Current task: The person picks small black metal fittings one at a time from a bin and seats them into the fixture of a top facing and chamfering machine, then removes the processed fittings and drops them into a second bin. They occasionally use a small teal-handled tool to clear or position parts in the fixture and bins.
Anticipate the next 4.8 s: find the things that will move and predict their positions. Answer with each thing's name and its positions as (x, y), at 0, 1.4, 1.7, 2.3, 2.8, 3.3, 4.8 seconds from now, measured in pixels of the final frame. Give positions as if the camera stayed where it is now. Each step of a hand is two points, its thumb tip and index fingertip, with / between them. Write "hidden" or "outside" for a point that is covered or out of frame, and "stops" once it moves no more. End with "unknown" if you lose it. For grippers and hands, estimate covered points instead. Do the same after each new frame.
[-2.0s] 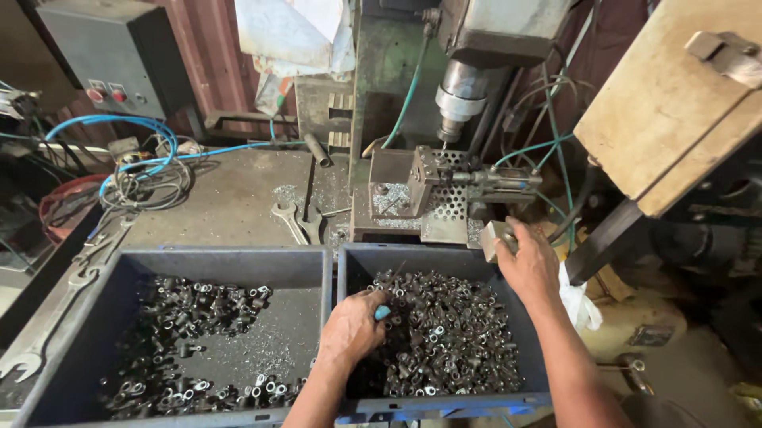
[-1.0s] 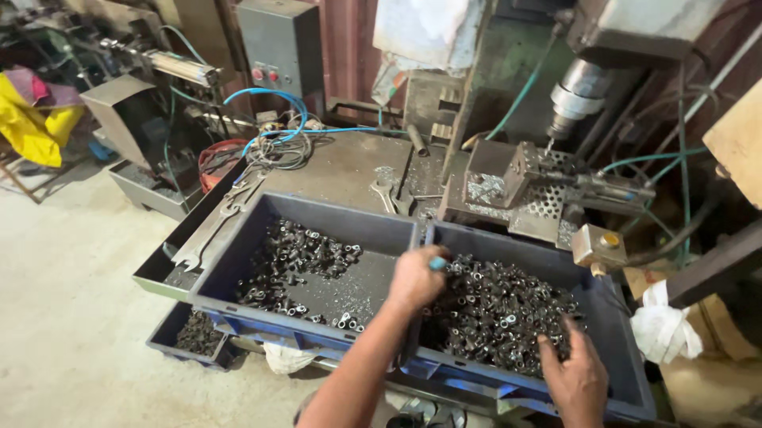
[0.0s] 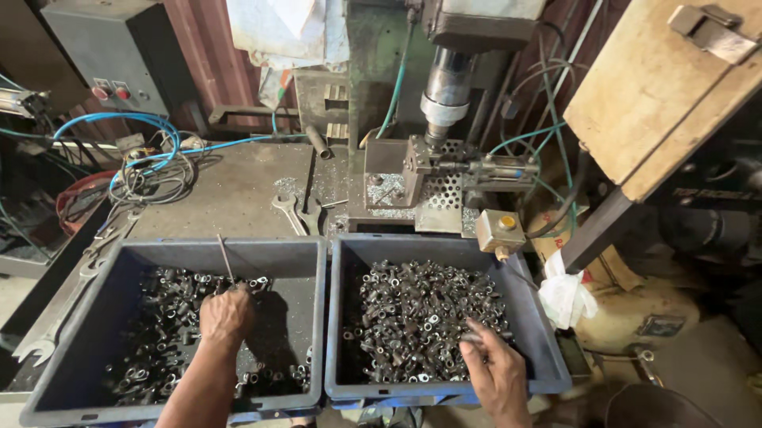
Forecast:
teal-handled tool: (230, 273) (438, 317) (437, 303) (445, 177) (442, 170) (367, 289) (371, 285)
small black metal fitting: (472, 338) (466, 329) (463, 329) (456, 337) (458, 340) (469, 311) hidden
left hand: (242, 298)/(242, 300) (466, 334)/(459, 329) (440, 324)/(419, 263) (417, 180)/(416, 176) (421, 184)/(418, 173) (370, 289)/(369, 274) (372, 289)/(377, 273)
right hand: (467, 343)/(472, 319) (456, 344)/(456, 323) (457, 345)/(458, 327) (458, 344)/(454, 335) (459, 348)/(454, 337) (468, 318)/(463, 311) (497, 229)/(510, 209)

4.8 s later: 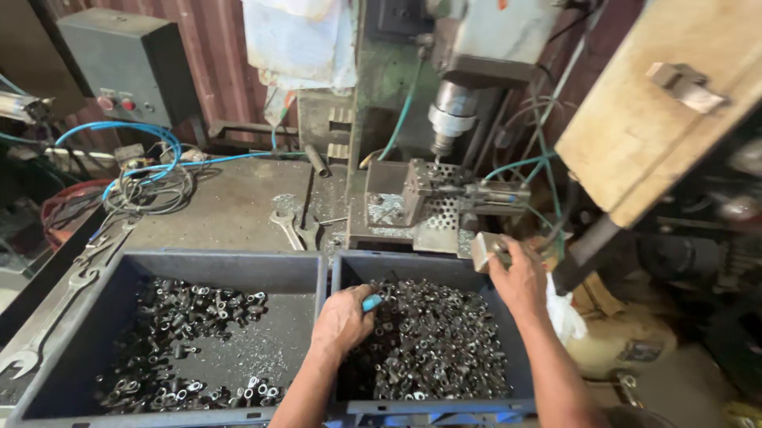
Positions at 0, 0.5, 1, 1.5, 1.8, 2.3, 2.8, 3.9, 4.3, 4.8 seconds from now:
teal-handled tool: (371, 302) (371, 304) (373, 307) (371, 316) (370, 320) (393, 345) stops
white cloth rag: (564, 314) (564, 314) (564, 314) (564, 314) (564, 314) (564, 314) (569, 338) (601, 327) (590, 317) (570, 327)
left hand: (371, 307)/(376, 291) (370, 308)/(373, 292) (368, 310)/(372, 297) (367, 322)/(368, 302) (373, 321)/(368, 304) (383, 344)/(367, 318) (379, 332)/(362, 308) (552, 313)/(567, 320) (558, 306)/(581, 312) (530, 292)/(553, 305)
right hand: (491, 252)/(504, 233) (447, 359)/(465, 327) (444, 366)/(453, 341) outside outside (542, 382)/(548, 369) (551, 368)/(545, 359) (559, 326)/(560, 312) (552, 306)/(546, 307) (541, 311)/(539, 308)

